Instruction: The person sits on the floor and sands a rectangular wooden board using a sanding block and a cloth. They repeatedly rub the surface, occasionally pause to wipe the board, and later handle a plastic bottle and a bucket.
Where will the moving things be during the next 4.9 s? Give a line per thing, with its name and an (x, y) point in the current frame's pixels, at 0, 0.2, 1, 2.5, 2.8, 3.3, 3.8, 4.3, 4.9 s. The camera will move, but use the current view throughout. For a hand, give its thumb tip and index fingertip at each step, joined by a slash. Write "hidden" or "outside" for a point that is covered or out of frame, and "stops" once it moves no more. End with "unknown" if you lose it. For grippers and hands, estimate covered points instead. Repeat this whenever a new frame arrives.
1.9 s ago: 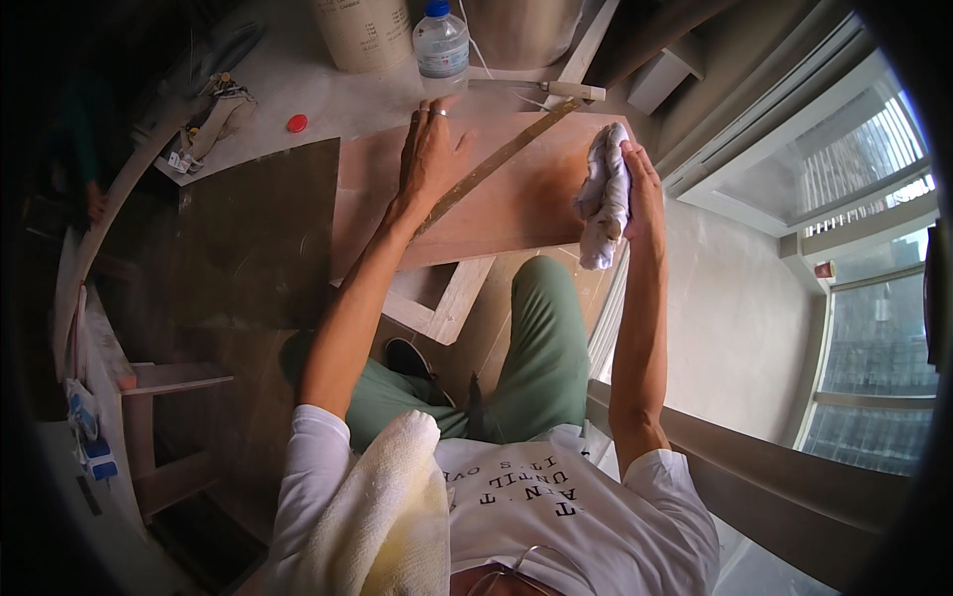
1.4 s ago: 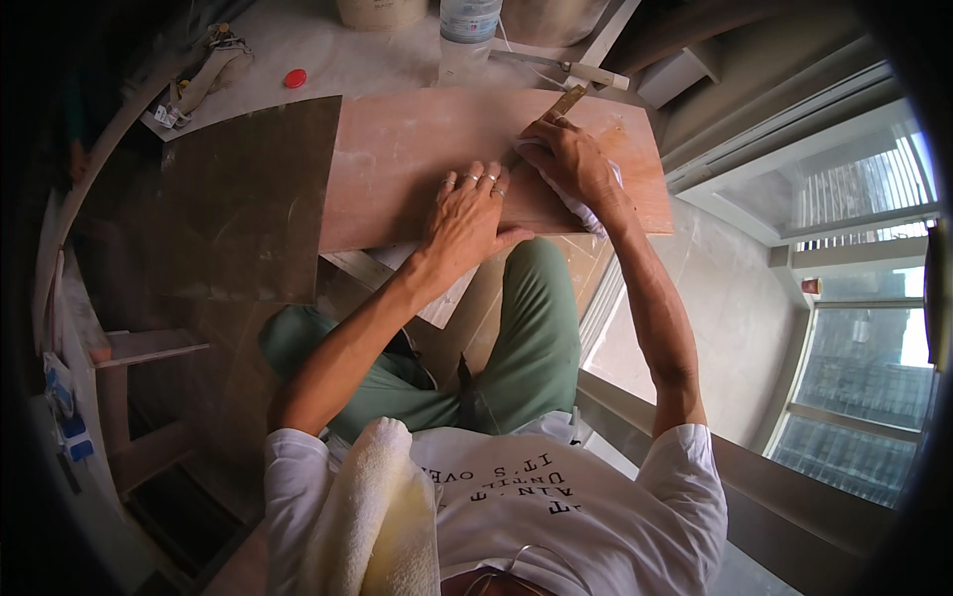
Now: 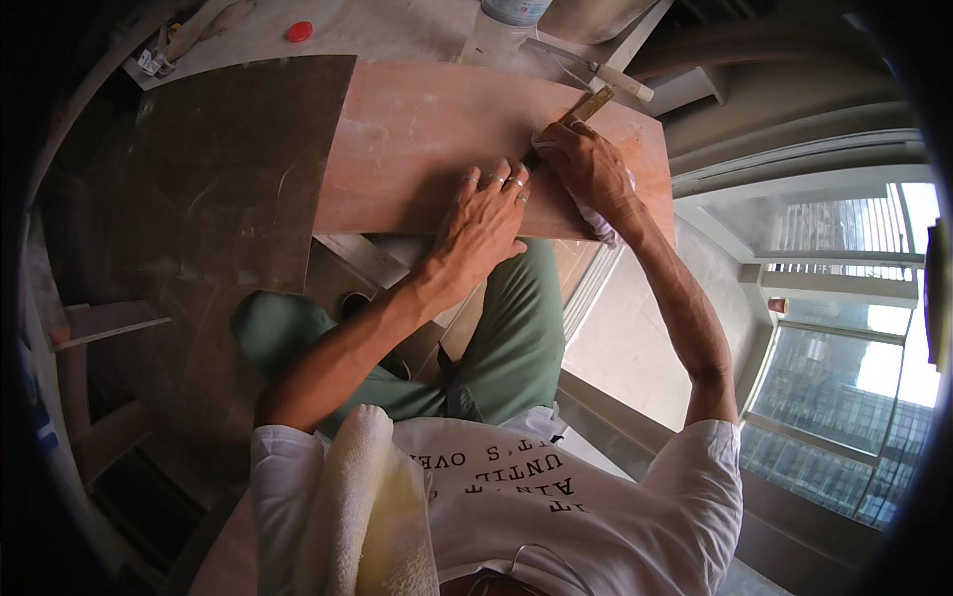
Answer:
white cloth rag: (594, 212) (610, 177) (591, 206) (594, 191) (628, 176) (608, 198) (612, 189) (600, 201) (629, 171)
right hand: (550, 146)/(547, 140) (570, 121)/(570, 116) (549, 144)/(547, 135) (549, 141)/(549, 131) (608, 109)/(607, 106) (566, 140)/(568, 133) (578, 123)/(581, 118) (555, 145)/(556, 137) (597, 110)/(599, 107)

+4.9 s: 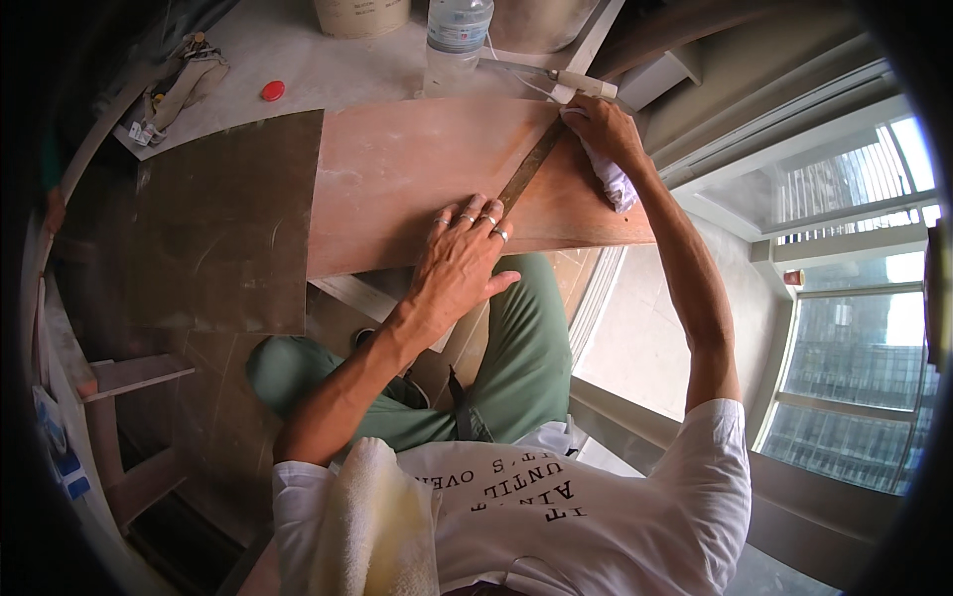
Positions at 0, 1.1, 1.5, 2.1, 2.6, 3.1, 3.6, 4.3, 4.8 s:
white cloth rag: (608, 173) (614, 175) (568, 256) (585, 203) (599, 191) (622, 184) (590, 210) (592, 215) (562, 251)
left hand: (511, 277)/(500, 224) (502, 258)/(506, 208) (494, 271)/(496, 223) (493, 271)/(498, 219) (494, 272)/(500, 219) (488, 266)/(491, 232) (487, 271)/(493, 232) (484, 275)/(491, 230) (480, 277)/(486, 234)
right hand: (565, 118)/(567, 115) (577, 115)/(578, 109) (514, 199)/(514, 189) (514, 201)/(511, 191) (553, 137)/(554, 130) (581, 130)/(583, 125) (531, 192)/(530, 183) (541, 173)/(540, 168) (513, 203)/(512, 195)

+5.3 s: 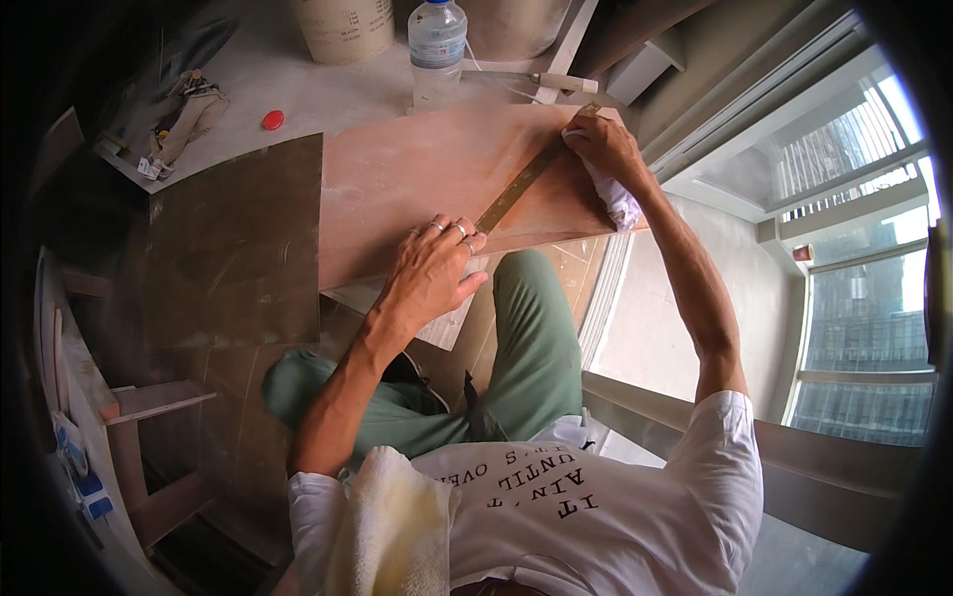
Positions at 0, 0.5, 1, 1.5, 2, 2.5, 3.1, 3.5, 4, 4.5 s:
white cloth rag: (610, 191) (607, 201) (617, 200) (610, 210) (610, 188) (586, 237) (611, 201) (603, 205) (598, 207) (597, 212)
long rusty metal ruler: (494, 213) (488, 215) (488, 242) (509, 224) (506, 217) (512, 233) (507, 217) (507, 216) (507, 215) (508, 244)
left hand: (478, 276)/(475, 244) (493, 263)/(492, 226) (506, 292)/(498, 252) (533, 275)/(526, 218) (534, 269)/(524, 215) (534, 270)/(526, 216) (530, 268)/(524, 219) (530, 269)/(525, 216) (530, 261)/(523, 216) (526, 261)/(521, 210)
right hand: (569, 136)/(570, 131) (569, 149)/(569, 142) (587, 144)/(589, 136) (577, 152)/(576, 145) (573, 131)/(575, 126) (538, 185)/(537, 178) (572, 142)/(573, 136) (561, 153)/(561, 146) (558, 156)/(555, 148) (549, 167)/(548, 158)

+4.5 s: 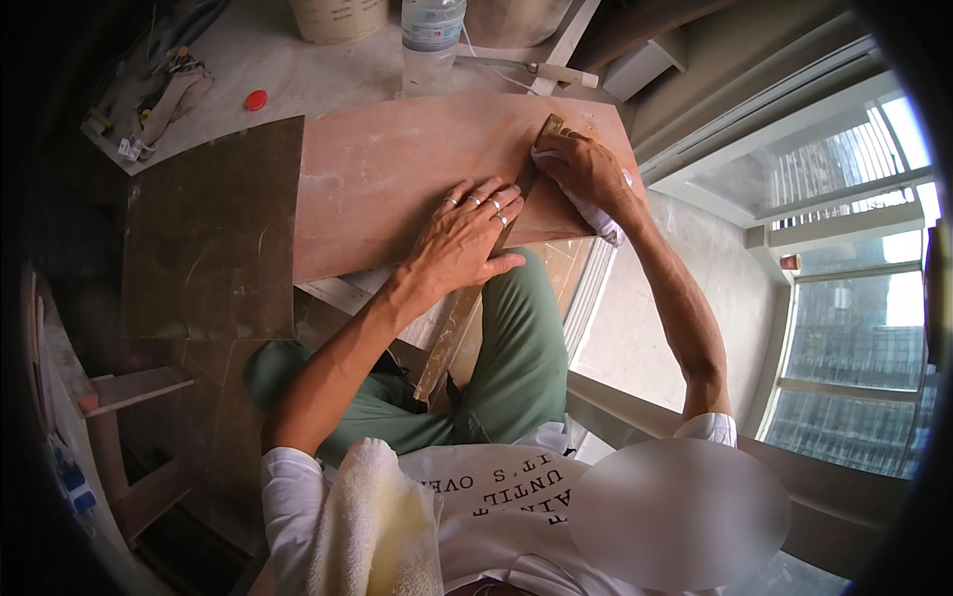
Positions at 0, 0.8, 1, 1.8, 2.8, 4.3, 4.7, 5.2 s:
white cloth rag: (593, 210) (584, 211) (579, 240) (583, 206) (581, 229) (585, 187) (583, 177) (587, 202)
right hand: (545, 160)/(545, 151) (539, 165)/(536, 153) (535, 185)/(534, 174) (537, 154)/(532, 146) (534, 173)/(531, 161) (544, 135)/(541, 128) (544, 120)/(548, 116) (548, 130)/(551, 124)

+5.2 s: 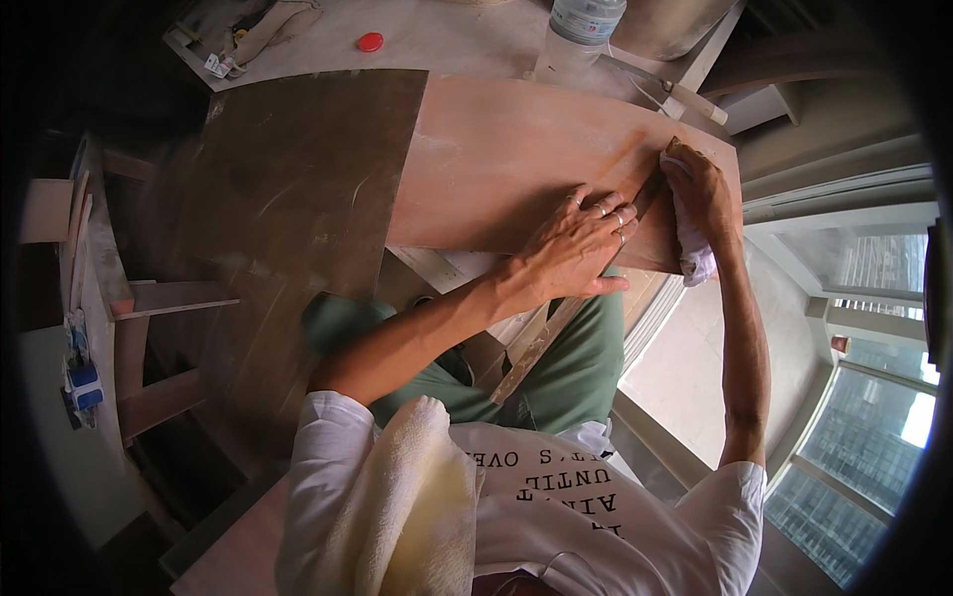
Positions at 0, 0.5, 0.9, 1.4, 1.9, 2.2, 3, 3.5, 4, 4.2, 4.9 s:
white cloth rag: (691, 240) (696, 207) (692, 235) (691, 203) (681, 248) (686, 231) (673, 260) (680, 235) (689, 214) (673, 257) (677, 259)
right hand: (674, 157)/(677, 152) (680, 136)/(684, 132) (670, 155)/(673, 148) (668, 134)/(671, 131) (662, 164)/(662, 155) (664, 158)/(665, 150) (658, 179)/(660, 167) (663, 159)/(665, 149) (667, 145)/(669, 137) (654, 179)/(655, 165) (658, 178)/(658, 165)

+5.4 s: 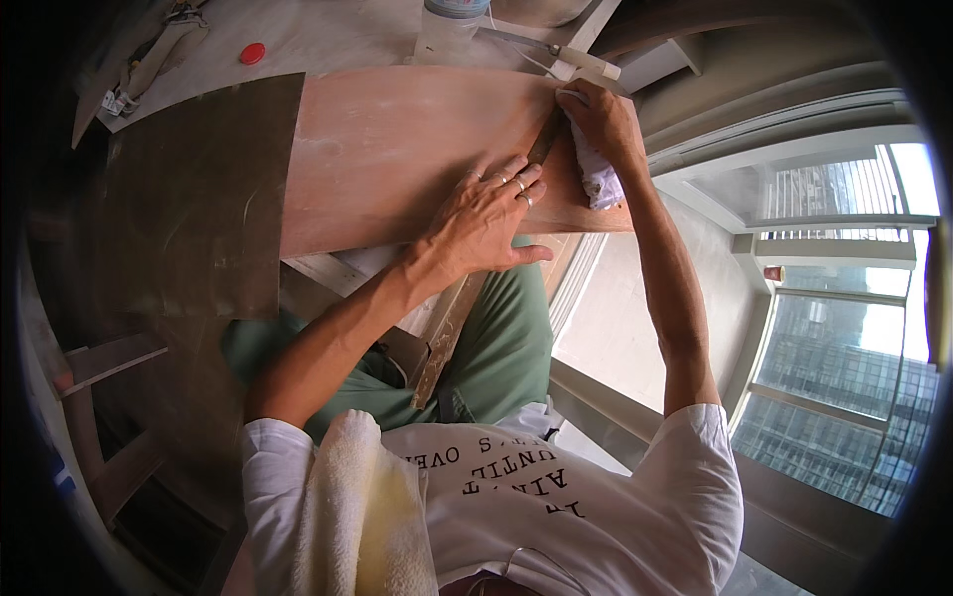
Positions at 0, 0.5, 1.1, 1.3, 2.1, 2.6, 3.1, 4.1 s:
white cloth rag: (594, 168) (590, 190) (594, 170) (591, 195) (599, 159) (586, 201) (596, 180) (599, 189)
right hand: (566, 106)/(570, 99) (556, 126)/(557, 119) (565, 105)/(564, 99) (561, 116)/(563, 108) (566, 96)/(570, 93) (557, 121)/(559, 112) (565, 106)/(568, 101) (571, 113)/(572, 106)

